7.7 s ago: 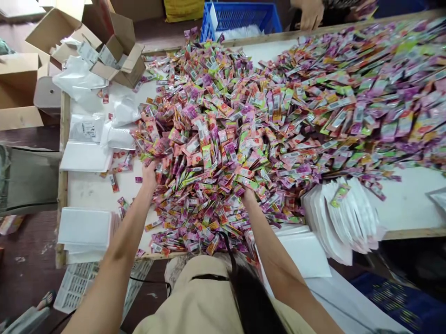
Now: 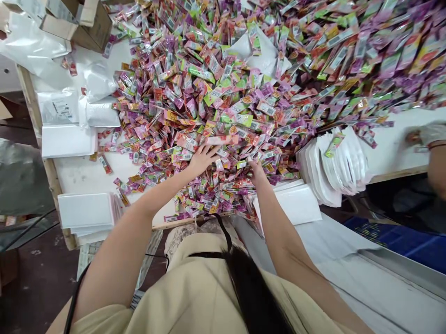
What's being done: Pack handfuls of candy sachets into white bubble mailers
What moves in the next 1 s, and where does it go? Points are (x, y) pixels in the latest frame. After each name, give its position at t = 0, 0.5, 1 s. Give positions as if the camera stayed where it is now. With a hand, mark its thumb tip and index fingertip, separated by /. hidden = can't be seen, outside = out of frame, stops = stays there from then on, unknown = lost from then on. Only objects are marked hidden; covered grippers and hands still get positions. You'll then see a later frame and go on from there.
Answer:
heap of colorful candy sachets: (213, 130) (196, 126) (192, 135)
left hand: (205, 161)/(217, 158) (169, 148)/(173, 142) (156, 180)/(157, 173)
right hand: (247, 160)/(250, 158) (189, 153)/(192, 151) (202, 191)/(193, 183)

